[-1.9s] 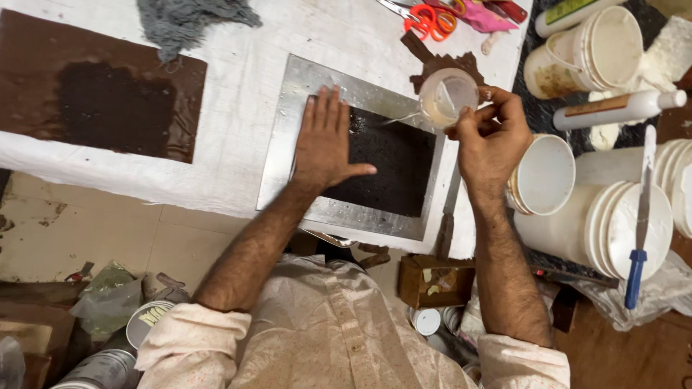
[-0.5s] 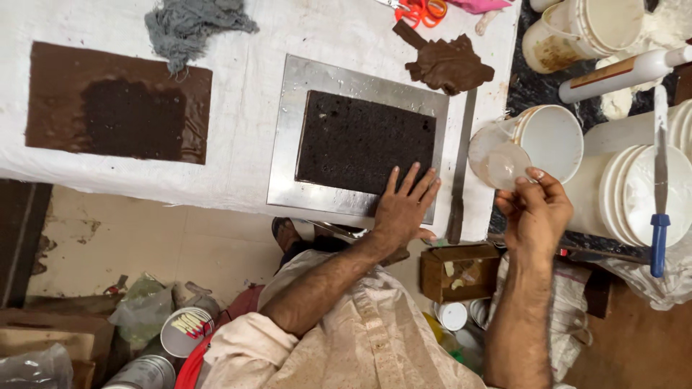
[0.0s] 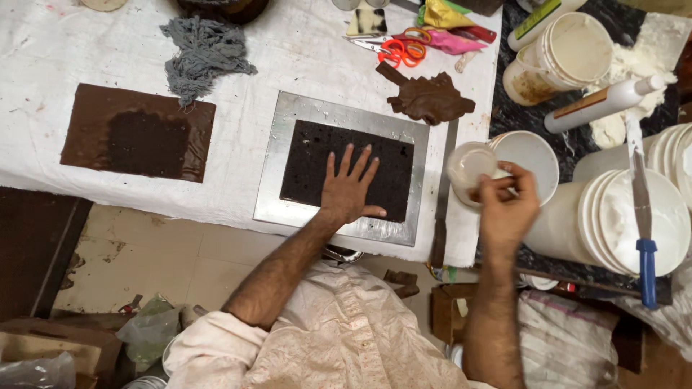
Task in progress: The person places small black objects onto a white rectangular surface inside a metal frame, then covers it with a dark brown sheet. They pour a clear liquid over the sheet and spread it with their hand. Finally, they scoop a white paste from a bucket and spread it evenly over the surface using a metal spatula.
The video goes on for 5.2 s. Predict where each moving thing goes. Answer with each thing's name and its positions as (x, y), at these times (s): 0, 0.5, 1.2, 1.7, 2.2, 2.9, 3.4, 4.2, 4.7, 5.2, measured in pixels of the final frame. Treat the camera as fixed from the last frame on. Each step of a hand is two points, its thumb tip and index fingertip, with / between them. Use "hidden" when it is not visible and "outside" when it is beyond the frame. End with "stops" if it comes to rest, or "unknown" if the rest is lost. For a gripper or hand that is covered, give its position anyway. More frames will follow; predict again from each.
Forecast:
small clear plastic cup: (472, 171) (534, 169) (519, 169) (500, 167) (499, 146) (537, 138) (570, 143) stops
small stained white syrup bucket: (514, 171) (514, 171) (514, 171) (514, 171) (514, 171) (514, 171) (512, 171) (531, 140) stops
long knife with a dark wooden handle: (444, 194) (444, 194) (444, 194) (444, 194) (444, 194) (444, 194) (444, 194) (444, 194) (468, 200) (443, 184)
left hand: (387, 211)/(370, 154) (401, 206)/(383, 158) (378, 200)/(362, 157) (189, 128)/(130, 109) (173, 95)/(122, 85) (210, 106)/(156, 96) (212, 122)/(160, 104) (220, 129)/(168, 112) (209, 123)/(160, 107) (235, 168)/(210, 156)
right hand: (484, 178)/(499, 164) (542, 166)/(552, 158) (539, 180)/(544, 169) (525, 173)/(532, 168) (520, 159)/(528, 155) (535, 155)/(541, 153) (531, 191)/(551, 201) (542, 162)/(535, 171) (466, 247)/(476, 228) (464, 225)/(467, 205)

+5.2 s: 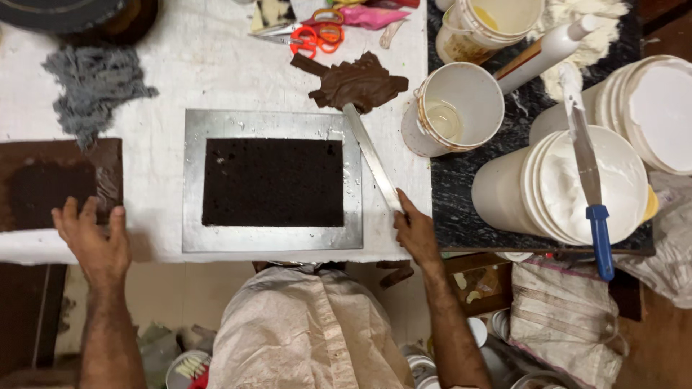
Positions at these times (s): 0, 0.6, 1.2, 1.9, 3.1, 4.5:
long knife with a dark wooden handle: (377, 170) (357, 195) (342, 198) (250, 264) (352, 207) (380, 172)
large white bucket of whipped cream: (562, 186) (562, 186) (562, 186) (562, 186) (562, 186) (516, 200)
metal spatula with a blue handle: (587, 173) (587, 173) (587, 173) (587, 173) (587, 173) (571, 333)
left hand: (121, 210)/(95, 204) (213, 176)/(190, 149) (100, 212)/(86, 193) (93, 214)/(93, 201) (259, 238)/(255, 186) (546, 174)/(528, 154)
right hand: (394, 216)/(398, 192) (354, 252)/(368, 230) (318, 259)/(326, 234) (263, 314)/(260, 291) (344, 271)/(352, 251) (584, 369)/(579, 355)

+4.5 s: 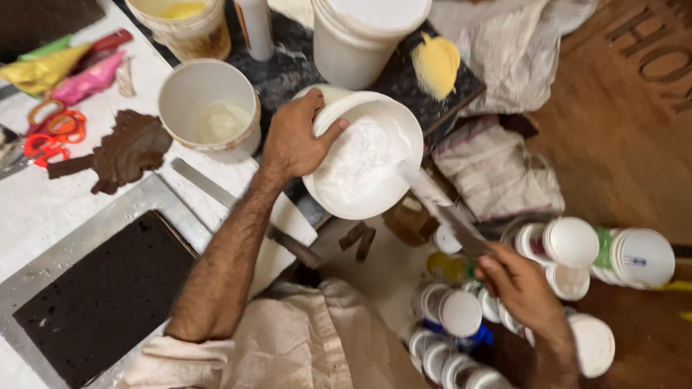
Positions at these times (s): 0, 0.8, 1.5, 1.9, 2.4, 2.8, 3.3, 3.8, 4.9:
large white bucket of whipped cream: (357, 149) (360, 157) (357, 155) (358, 148) (336, 128) (333, 118) stops
metal spatula with a blue handle: (463, 229) (390, 236) (429, 233) (383, 250) (352, 303) outside outside (34, 372) outside
left hand: (342, 123)/(320, 115) (370, 149)/(336, 145) (384, 188)/(358, 156) (390, 179)/(356, 154) (287, 129)/(287, 148) (146, 300)/(149, 300) (54, 353)/(18, 339) (93, 362)/(12, 339) (92, 352)/(9, 335)
right hand: (481, 257)/(474, 246) (387, 256)/(386, 236) (443, 268)/(416, 240) (392, 272)/(383, 254) (397, 298)/(386, 269) (277, 313)/(269, 275) (181, 304)/(166, 277) (196, 290)/(183, 266) (158, 318)/(133, 288)

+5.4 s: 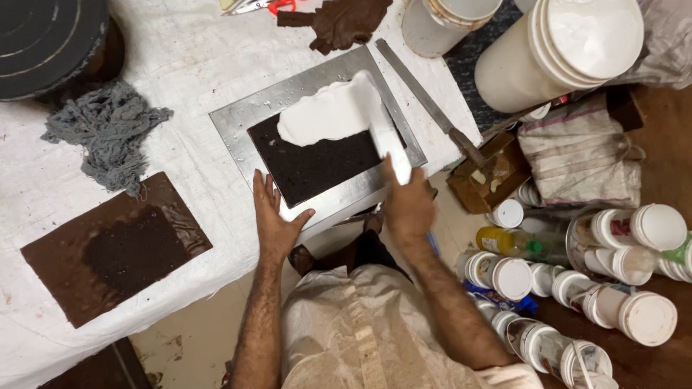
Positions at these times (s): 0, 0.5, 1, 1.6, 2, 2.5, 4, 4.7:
large white bucket of whipped cream: (560, 52) (560, 52) (596, 63) (593, 66) (589, 61) (598, 56) (587, 33) (587, 33)
metal spatula with a blue handle: (399, 168) (628, 160) outside (645, 152) (574, 176) (570, 174) (530, 165) (427, 162)
left hand: (314, 211)/(257, 173) (445, 143)/(426, 117) (614, 27)/(578, 25) (647, 71)/(614, 46) (636, 65)/(598, 45) (639, 63)/(599, 51) (441, 140)/(438, 141) (337, 207)/(287, 171)
right hand: (398, 194)/(389, 157) (599, 202)/(624, 170) outside (647, 166)/(636, 137) (579, 173)/(565, 159) (580, 201)/(575, 173) (546, 185)/(529, 167) (432, 180)/(428, 157)

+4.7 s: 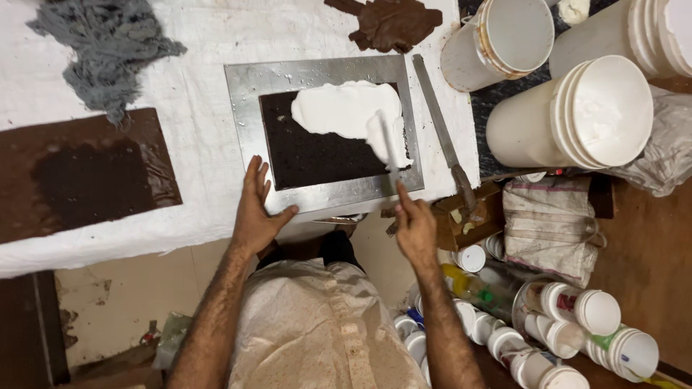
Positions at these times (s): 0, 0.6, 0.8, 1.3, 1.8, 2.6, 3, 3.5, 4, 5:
metal spatula with a blue handle: (398, 189) (342, 196) (368, 197) (432, 159) (443, 149) (439, 163) (426, 104) (413, 186) (352, 190) (348, 191)
left hand: (297, 209)/(255, 157) (298, 210)/(256, 151) (298, 208)/(257, 152) (298, 208)/(254, 153) (297, 208)/(250, 155) (289, 211)/(244, 158) (287, 209)/(235, 158) (289, 210)/(241, 157) (291, 210)/(247, 155) (294, 205)/(252, 152)
right hand: (398, 207)/(401, 185) (341, 215)/(347, 185) (357, 210)/(371, 182) (425, 167)/(426, 139) (431, 165)/(436, 140) (440, 167)/(429, 131) (413, 107)/(387, 99) (398, 190)/(404, 163) (337, 193)/(350, 175) (340, 196)/(343, 172)

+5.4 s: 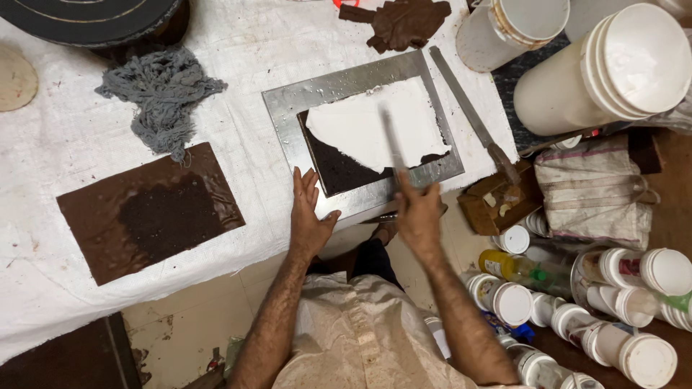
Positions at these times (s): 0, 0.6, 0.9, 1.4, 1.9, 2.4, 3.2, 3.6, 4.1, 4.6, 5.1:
large white bucket of whipped cream: (603, 70) (603, 70) (603, 70) (603, 70) (603, 70) (603, 70) (603, 70) (603, 70) (603, 70) (603, 70) (628, 73)
metal spatula with a blue handle: (403, 182) (434, 183) (408, 187) (457, 164) (463, 141) (488, 183) (434, 197) (429, 208) (494, 183) (666, 103) outside
left hand: (339, 211)/(294, 166) (340, 210)/(295, 165) (338, 209)/(294, 165) (334, 211)/(288, 172) (332, 217)/(280, 176) (321, 207)/(279, 178) (315, 194)/(278, 164) (309, 191)/(278, 163) (312, 209)/(282, 181) (502, 187)/(494, 158) (615, 61)/(581, 64)
right hand: (398, 194)/(401, 167) (421, 190)/(432, 179) (409, 201)/(409, 176) (451, 181)/(452, 157) (467, 160)/(458, 140) (485, 206)/(487, 183) (433, 220)/(431, 194) (420, 223)/(417, 199) (483, 214)/(492, 186) (643, 129)/(670, 100) outside

